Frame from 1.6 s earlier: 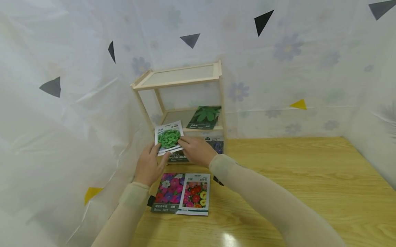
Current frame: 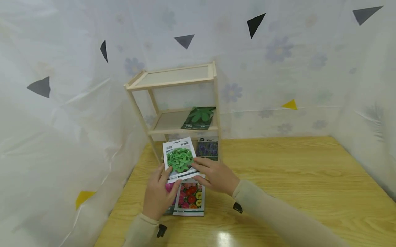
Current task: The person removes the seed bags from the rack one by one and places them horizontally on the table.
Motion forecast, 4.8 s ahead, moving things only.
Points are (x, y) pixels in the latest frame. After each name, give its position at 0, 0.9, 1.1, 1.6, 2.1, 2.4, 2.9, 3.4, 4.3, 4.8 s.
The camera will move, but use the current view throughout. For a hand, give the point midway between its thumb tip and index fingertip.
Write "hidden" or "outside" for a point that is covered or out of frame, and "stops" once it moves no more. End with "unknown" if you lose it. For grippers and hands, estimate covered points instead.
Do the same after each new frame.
white seed bag with green mint picture: (181, 159) (202, 175) (207, 178) (214, 183) (218, 190) (219, 191) stops
left hand: (178, 174) (199, 187) (204, 191) (211, 197) (215, 203) (215, 206) (214, 209) stops
right hand: (195, 171) (216, 190) (221, 194) (227, 199) (232, 206) (232, 208) (234, 210) stops

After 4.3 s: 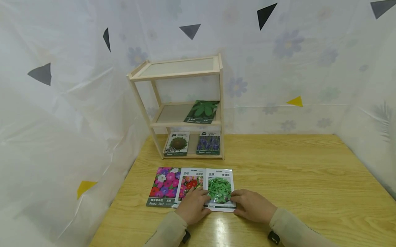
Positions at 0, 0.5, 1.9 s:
right hand: (234, 207) (234, 207) (203, 129)

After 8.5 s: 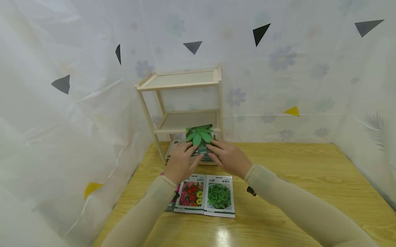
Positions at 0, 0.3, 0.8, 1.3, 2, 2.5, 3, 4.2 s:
dark green seed bag with large leaf picture: (201, 141) (202, 144) (207, 151) (217, 160) (233, 173) (240, 181) (246, 188) (248, 195)
left hand: (202, 151) (203, 156) (209, 165) (219, 173) (234, 186) (243, 193) (249, 202) (248, 214)
right hand: (209, 151) (212, 157) (218, 167) (229, 175) (244, 188) (253, 196) (255, 204) (257, 210)

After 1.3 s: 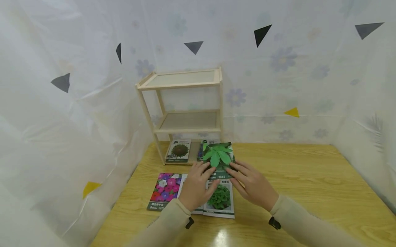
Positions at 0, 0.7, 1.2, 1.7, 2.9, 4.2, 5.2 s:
dark green seed bag with large leaf picture: (218, 160) (234, 173) (241, 181) (246, 188) (248, 195) (247, 196) (247, 190)
left hand: (220, 174) (234, 187) (243, 194) (249, 202) (248, 214) (246, 214) (199, 171)
right hand: (230, 175) (244, 189) (253, 196) (255, 204) (256, 211) (255, 211) (214, 181)

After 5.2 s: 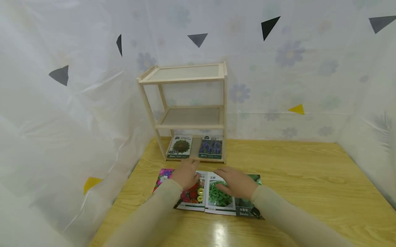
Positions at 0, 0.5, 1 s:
left hand: (201, 169) (181, 157) (180, 155)
right hand: (216, 179) (199, 165) (192, 160)

